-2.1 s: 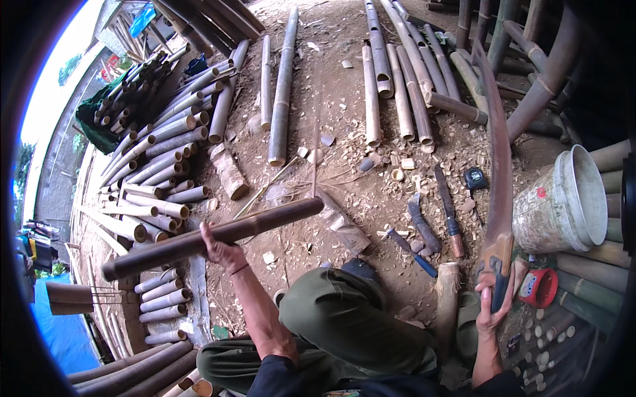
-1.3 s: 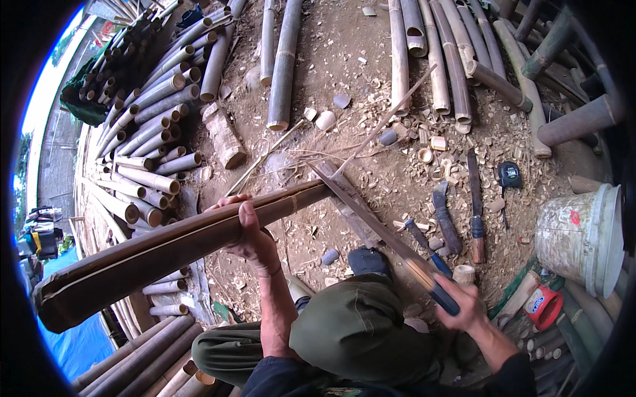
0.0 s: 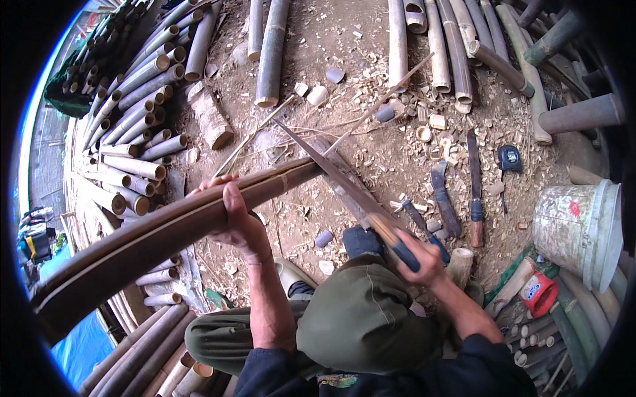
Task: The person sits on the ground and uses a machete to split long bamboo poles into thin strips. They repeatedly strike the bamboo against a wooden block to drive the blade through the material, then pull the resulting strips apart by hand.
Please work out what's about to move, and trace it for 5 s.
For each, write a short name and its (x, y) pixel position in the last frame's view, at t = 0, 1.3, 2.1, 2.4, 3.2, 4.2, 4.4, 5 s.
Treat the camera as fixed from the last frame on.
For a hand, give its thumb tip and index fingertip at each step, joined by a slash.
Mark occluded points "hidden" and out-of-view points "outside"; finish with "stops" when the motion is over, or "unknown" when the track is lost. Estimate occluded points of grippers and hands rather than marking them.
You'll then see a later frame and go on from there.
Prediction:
dark brown split bamboo pole: (197, 216) (203, 154) (437, 13) (423, 9) outside outside stops
hand saw: (353, 197) (536, 272) hidden hidden hidden hidden hidden hidden
weathered split bamboo half: hidden hidden hidden hidden (177, 12) (175, 6) outside outside
left hand: (229, 186)/(205, 184) (58, 235)/(92, 178) (253, 104)/(247, 94) (187, 149)/(182, 145) (209, 9)/(217, 16) outside outside (256, 36)/(270, 42)
right hand: (405, 262)/(402, 233) (437, 287)/(493, 247) (446, 74)/(469, 72) (425, 80)/(447, 67) (444, 112)/(461, 98) (399, 91)/(416, 90) (391, 89)/(408, 89) (233, 7)/(246, 12)

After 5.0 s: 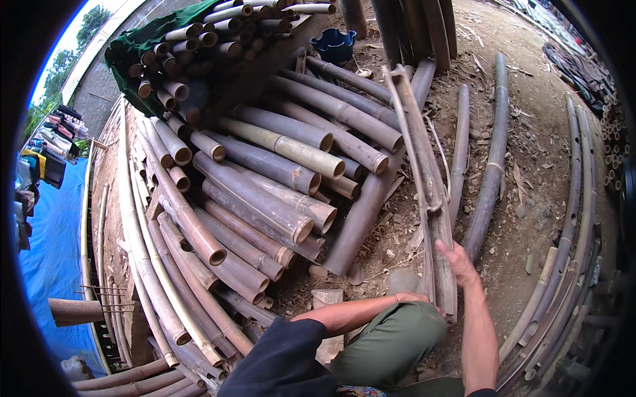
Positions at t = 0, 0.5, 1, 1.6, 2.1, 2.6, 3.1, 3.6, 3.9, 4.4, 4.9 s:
weathered split bamboo half: (427, 189) (515, 260) (511, 294) (504, 291) (508, 295) (510, 297) (507, 296) (504, 303) stops
brown bamboo tube with node: (338, 111) (331, 109) (315, 103) (358, 107) stops
pinkish-brown bamboo tube: (333, 134) (333, 134) (333, 134) (334, 132) (347, 120) stops
yellow-green bamboo tube: (281, 146) (281, 146) (281, 146) (281, 146) (296, 144) (294, 93) (309, 139) stops
blue-grey bamboo tube: (263, 162) (263, 162) (263, 162) (263, 162) (263, 162) (263, 162) (258, 160) (253, 172) (291, 153) stops
wide tan bamboo tube: (283, 197) (283, 197) (283, 197) (283, 197) (283, 197) (283, 197) (283, 197) (283, 197) (284, 195) (273, 156) (285, 180)
left hand: (433, 312)/(434, 307) (394, 157)/(389, 128) (317, 117)/(303, 108) (374, 173)/(361, 146) (354, 180)/(359, 163) (329, 97)/(333, 89) (303, 180)/(307, 172) (290, 215)/(296, 204) (347, 210)/(351, 190) (318, 145)/(316, 120) (341, 220)/(340, 209)
right hand: (440, 245)/(440, 241) (482, 333)/(485, 332) (469, 336)/(473, 340) stops

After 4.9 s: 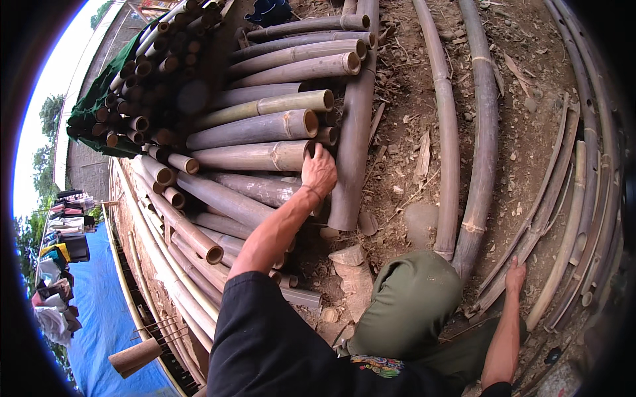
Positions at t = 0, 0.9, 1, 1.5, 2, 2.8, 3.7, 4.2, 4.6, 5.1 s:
weathered split bamboo half: (540, 213) (534, 211) (536, 211) (538, 214) (541, 210) (539, 207) (565, 189) (452, 259) (440, 308) (399, 302)
short pale bamboo slat: hidden hidden hidden hidden hidden (357, 194) (363, 156) stops
wide tan bamboo tube: (253, 157) (223, 182) (249, 162) (249, 162) (249, 162) (249, 162) (249, 162) (249, 162) hidden hidden
left hand: (328, 172)/(323, 162) (287, 234)/(280, 228) (310, 208)/(305, 203) (304, 169)/(300, 173) (306, 155)/(308, 160) (372, 247)/(372, 244) (435, 301)/(434, 279) (456, 369)/(467, 332) (425, 383)/(423, 361) (407, 386)/(418, 371)
right hand: (513, 254)/(517, 257) (512, 253)/(515, 256) (512, 254)/(516, 255) (511, 258)/(514, 258) (510, 257)/(514, 257) (512, 253)/(517, 256) (572, 277)/(576, 268) (538, 337)/(539, 331) (522, 343)/(526, 342) outside

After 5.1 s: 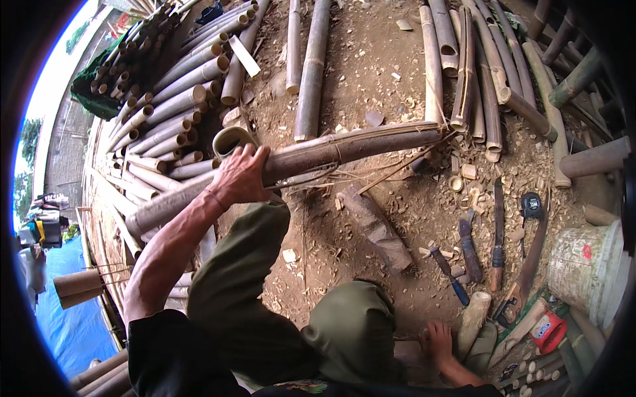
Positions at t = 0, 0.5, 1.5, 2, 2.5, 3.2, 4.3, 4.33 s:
weathered split bamboo half: (288, 164) (306, 205) (333, 208) (343, 225) (334, 230) stops
black tape measure: (532, 205) (532, 205) (532, 205) (541, 206) (440, 277) (320, 285) (414, 194) (413, 195)
left hand: (269, 192)/(267, 151) (293, 244)/(289, 191) (314, 245)/(310, 216) (337, 261)/(321, 238) (426, 248)/(440, 256) (341, 267)/(342, 265) (247, 241)/(242, 237) (258, 230)/(256, 224)
right hand: (423, 334)/(429, 323) (429, 347)/(431, 345) (472, 301)/(477, 292) (525, 199)/(546, 196) (464, 287)/(471, 234) (348, 276)/(344, 247) (424, 199)/(418, 175) (424, 200)/(418, 176)

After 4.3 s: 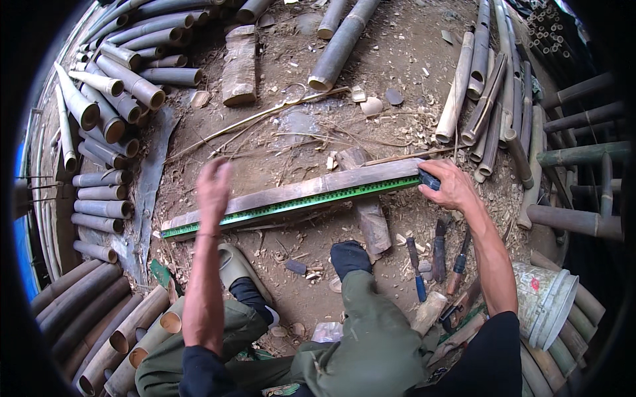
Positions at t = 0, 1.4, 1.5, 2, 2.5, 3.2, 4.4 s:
hand saw: (491, 273) (491, 273) (491, 273) (491, 273) (489, 289) (402, 240) (463, 227)
weathered split bamboo half: (296, 194) (296, 196) (297, 193) (290, 177) (291, 186) (298, 190) (310, 193)
black tape measure: (429, 180) (410, 221) (398, 244) (394, 296) stops
thin bamboo strip: (412, 155) (412, 155) (412, 155) (412, 155) (412, 155) (412, 155) (269, 117)
left hand: (228, 165)/(224, 158) (373, 179)/(362, 164) (371, 176)/(361, 162) (354, 168)/(351, 158) (367, 172)/(357, 161) (372, 172)/(357, 166) (209, 149)/(191, 126)
right hand: (424, 189)/(423, 165) (400, 227)/(401, 203) (388, 250)/(390, 228) (420, 293)/(434, 280) (461, 321)/(480, 315) (409, 323)/(423, 303) (456, 320)/(470, 297)

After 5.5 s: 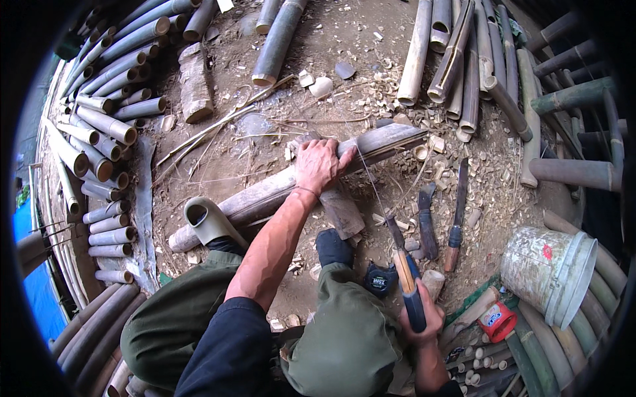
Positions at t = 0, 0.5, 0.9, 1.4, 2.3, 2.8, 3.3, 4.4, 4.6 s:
hand saw: (388, 226) (379, 202) (360, 161) (374, 194) (367, 179) (373, 191) (384, 218) (389, 239) (360, 152)
left hand: (349, 151)/(333, 151) (351, 148)/(331, 147) (353, 158)/(333, 158) (344, 177)/(333, 149) (344, 176)/(330, 148) (337, 166)/(328, 148) (336, 170)/(325, 149) (338, 176)/(326, 150) (345, 174)/(332, 149)
right hand: (405, 307)/(421, 279) (399, 290)/(415, 265) (384, 243)/(396, 214) (395, 276)/(410, 251) (389, 263)/(401, 237) (395, 275)/(412, 249) (400, 294)/(412, 269) (408, 325)/(422, 303) (380, 225)/(392, 194)

